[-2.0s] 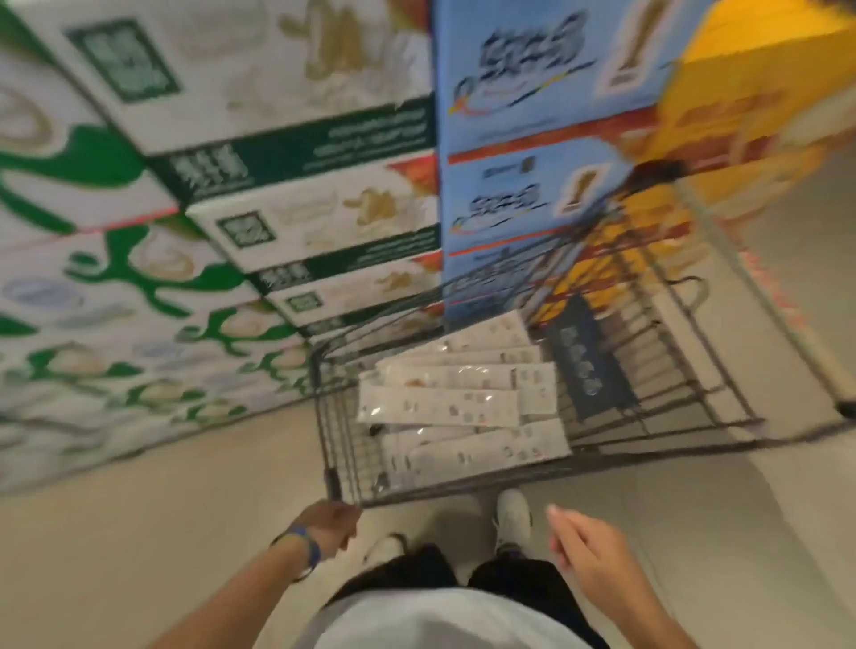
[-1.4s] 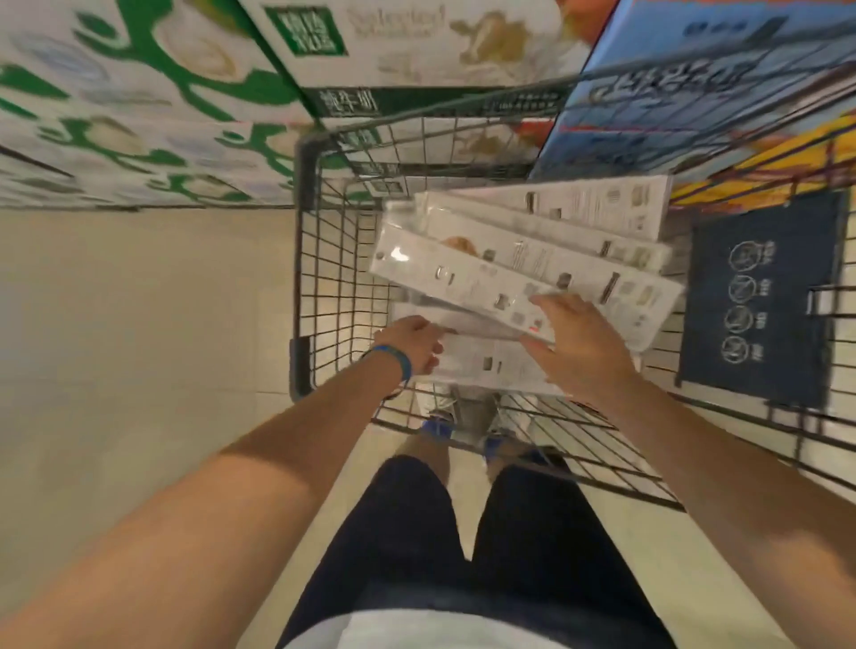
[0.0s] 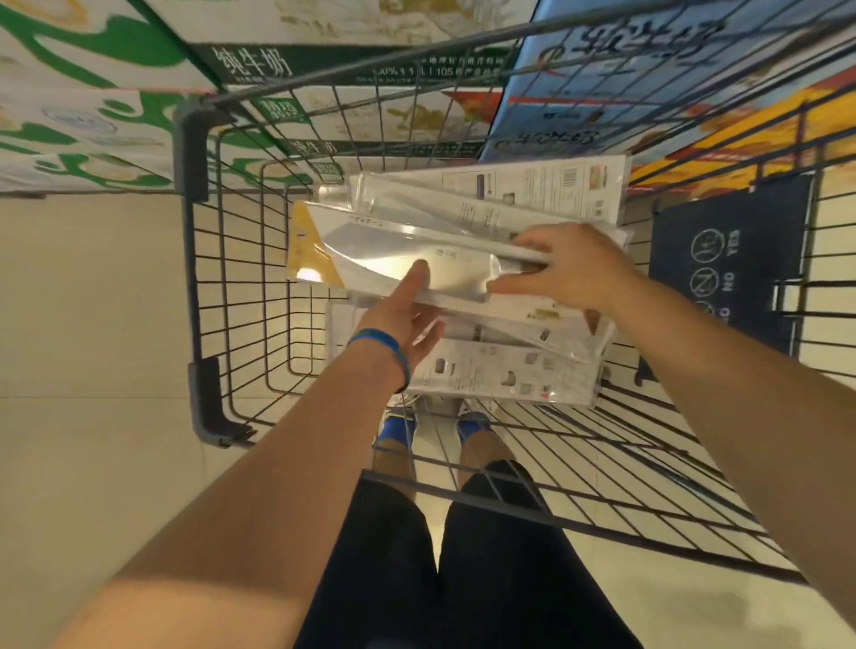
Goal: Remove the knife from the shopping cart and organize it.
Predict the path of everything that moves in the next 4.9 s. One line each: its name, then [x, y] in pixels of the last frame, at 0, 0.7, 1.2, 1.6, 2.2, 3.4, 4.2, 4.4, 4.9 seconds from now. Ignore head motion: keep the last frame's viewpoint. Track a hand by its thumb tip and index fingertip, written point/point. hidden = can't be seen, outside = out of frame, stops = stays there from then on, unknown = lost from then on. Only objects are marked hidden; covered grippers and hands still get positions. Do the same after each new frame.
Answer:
knife in white and yellow package: [448, 272] [481, 201] [471, 198] stops
cleaver in black-fronted package: [535, 325] [487, 285] [504, 291] [527, 289] [475, 294] outside hidden hidden hidden
folding cart child seat with dark flap: [729, 268] [729, 268] [729, 268] [729, 268] [729, 268] [811, 331] [818, 340] outside hidden
left hand: [428, 266]/[433, 283] [453, 284]/[458, 310] [466, 292]/[466, 309] [464, 249]/[448, 268] [414, 275]/[425, 279] outside/[814, 235] unknown
right hand: [484, 292]/[499, 265] [510, 191]/[533, 189] [508, 313]/[506, 302] [544, 200]/[552, 274] [693, 237]/[617, 299] outside [773, 258]/[699, 283] unknown

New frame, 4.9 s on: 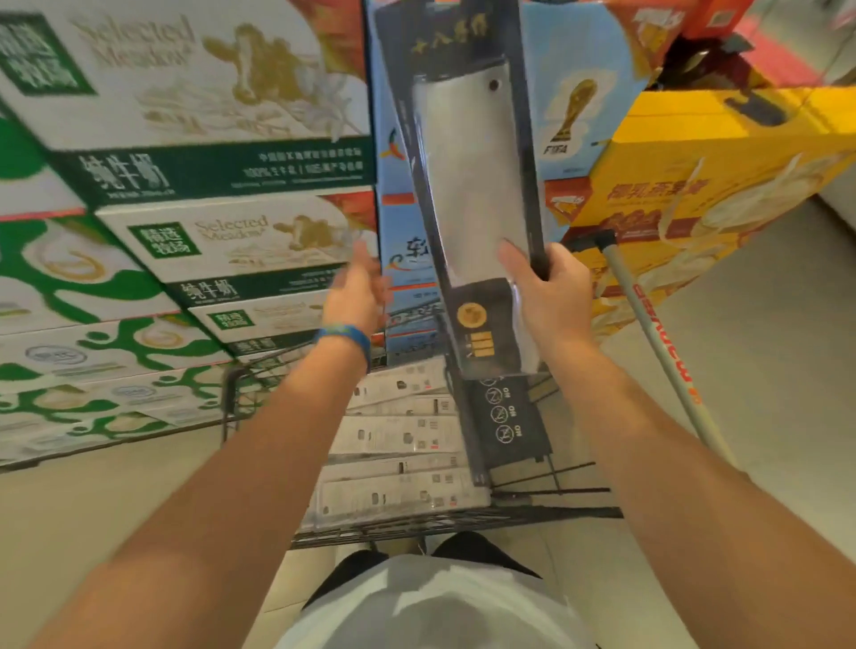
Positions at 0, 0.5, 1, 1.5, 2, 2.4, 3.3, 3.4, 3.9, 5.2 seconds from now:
cleaver in black-fronted package: [471, 194] [507, 368] [484, 378] [493, 396] stops
knife in white and yellow package: [401, 492] [401, 492] [401, 492] [401, 492] [378, 483] [360, 437] [359, 423] [369, 413] [366, 386] [366, 386]
long knife in white and yellow package: [397, 435] [397, 435] [397, 435] [397, 435] [397, 435] [397, 435] [397, 435] [397, 435] [381, 432] [304, 332]
folding cart child seat with dark flap: [506, 418] [475, 414] [464, 420] [463, 410] stops
left hand: [389, 263]/[399, 293] [469, 398]/[473, 427] [444, 405]/[448, 448] [336, 471]/[337, 492] [347, 504]/[345, 491] [322, 422]/[321, 434] [312, 422]/[332, 434] [330, 437]/[335, 449] [343, 464]/[338, 462] [322, 377]/[312, 392]
right hand: [507, 248]/[522, 281] [520, 399]/[528, 420] [500, 386]/[513, 392] [346, 424]/[357, 446] [351, 493]/[374, 490] [359, 441]/[380, 437] [381, 417]/[381, 420] [380, 407]/[380, 410] [376, 440]/[385, 419] [350, 369]/[357, 363]

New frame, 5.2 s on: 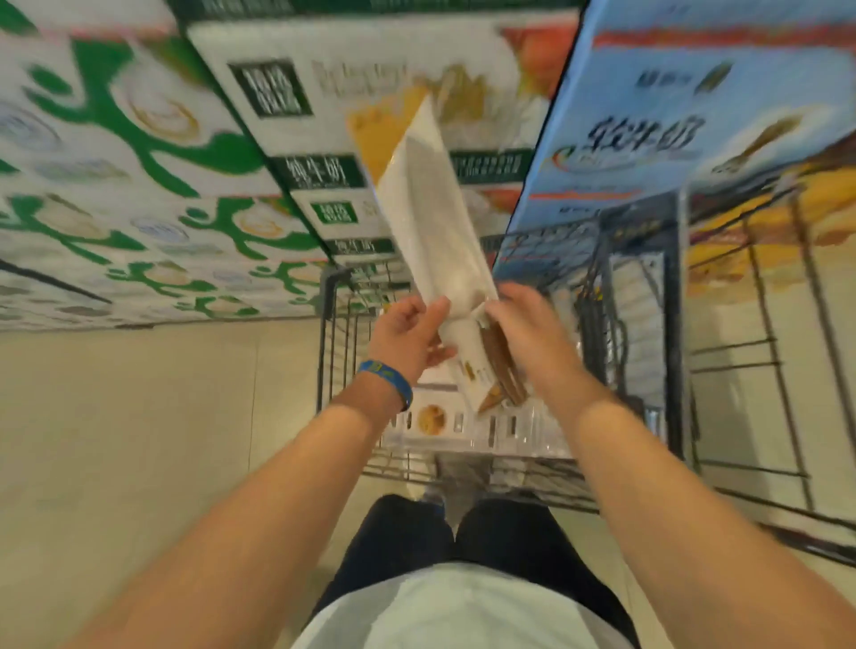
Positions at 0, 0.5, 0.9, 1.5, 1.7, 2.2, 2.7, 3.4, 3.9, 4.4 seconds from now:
long knife in white and yellow package: [439, 241] outside [414, 138] [419, 357] [452, 352] [467, 309] stops
pair of packaged cleavers: [475, 426] [475, 426] [475, 426] [475, 426] [475, 426] [475, 426] [480, 418] [463, 387] [462, 333] [470, 330]
left hand: [450, 302]/[439, 320] [539, 133]/[536, 101] [505, 193]/[499, 201] [431, 358]/[432, 364] [455, 351]/[460, 359] [426, 389]/[424, 376] [432, 396]/[420, 392] [420, 381]/[386, 372] [432, 329]/[445, 340] [423, 326]/[427, 344]
right hand: [485, 297]/[487, 288] [519, 231]/[573, 39] [519, 296]/[541, 151] [472, 376]/[483, 397] [497, 350]/[478, 366] [483, 328]/[493, 330] [458, 400]/[468, 385] [475, 378]/[484, 368] [484, 343]/[476, 340] [501, 326]/[486, 331]

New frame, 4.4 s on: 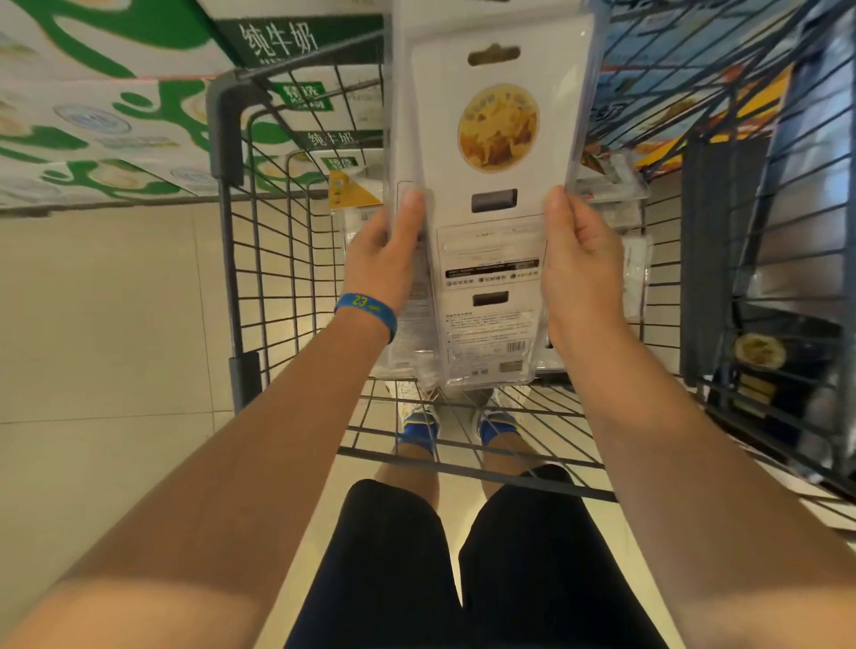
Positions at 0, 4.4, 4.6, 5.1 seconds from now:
pair of packaged cleavers: [492, 201] [283, 264] [256, 273] [118, 349]
left hand: [411, 191]/[417, 228] [63, 86]/[303, 184] [143, 156]/[262, 203] [74, 306]/[104, 307]
right hand: [556, 190]/[528, 200] [310, 367]/[329, 262] [309, 369]/[310, 256] [237, 477]/[179, 321]

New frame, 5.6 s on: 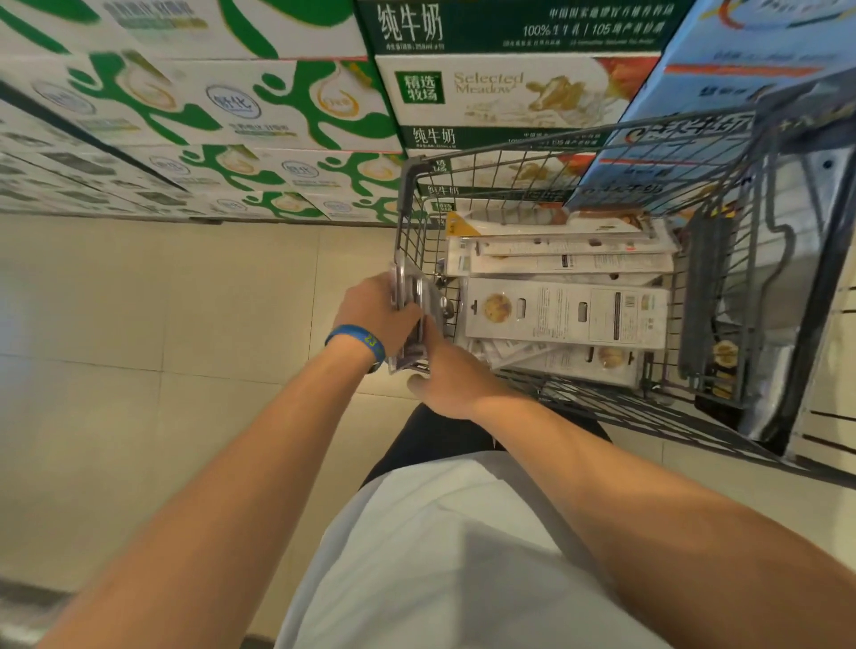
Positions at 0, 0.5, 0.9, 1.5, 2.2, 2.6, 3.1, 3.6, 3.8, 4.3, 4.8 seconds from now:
pair of packaged cleavers: [412, 317] [406, 297] stops
cleaver in black-fronted package: [564, 314] [564, 314] [564, 314] [562, 288] [551, 212] [518, 184] [515, 191] [526, 225] [552, 226] [529, 252] [518, 212]
left hand: [408, 302]/[403, 308] [390, 285]/[347, 224] [490, 266]/[476, 249] [495, 271]/[494, 276] [543, 246]/[538, 238] [518, 200]/[525, 201] [513, 203]/[518, 208] [519, 234]/[522, 239] [496, 224]/[505, 235] [484, 249]/[482, 264] [492, 217]/[493, 230]
right hand: [410, 376]/[414, 321] [447, 347]/[446, 333] [520, 342]/[532, 295] [530, 319]/[529, 290] [597, 196]/[576, 181] [624, 247]/[642, 244] [644, 259]/[625, 257] [586, 253]/[570, 250] [604, 249]/[590, 246] [552, 302]/[568, 273] [570, 259]/[594, 278]

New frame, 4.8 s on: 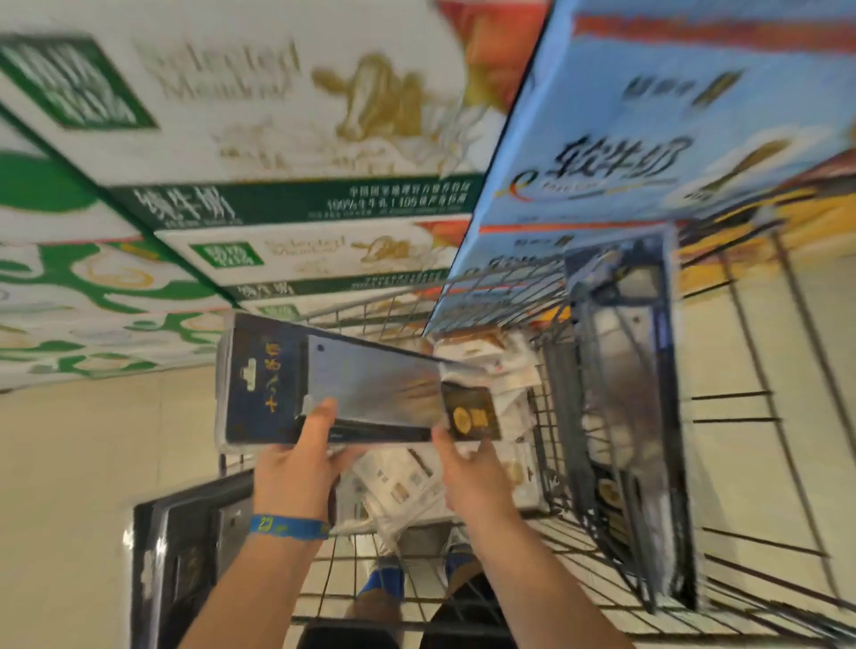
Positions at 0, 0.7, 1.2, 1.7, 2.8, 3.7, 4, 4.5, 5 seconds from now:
cleaver in black-fronted package: [364, 385] outside outside [670, 426] [663, 421] stops
white-backed knife package: [404, 475] [404, 475] [404, 475] [404, 475] [404, 475] [404, 475] [404, 475] [422, 441] [419, 452]
folding cart child seat with dark flap: [566, 415] [566, 415] [573, 442] [562, 455] [569, 422] stops
right hand: [436, 422]/[468, 424] outside outside [740, 493]/[717, 465] [777, 470]/[753, 498] [455, 492]/[465, 501] [439, 484]/[441, 495] [429, 460]/[429, 481] [444, 451]/[438, 463]

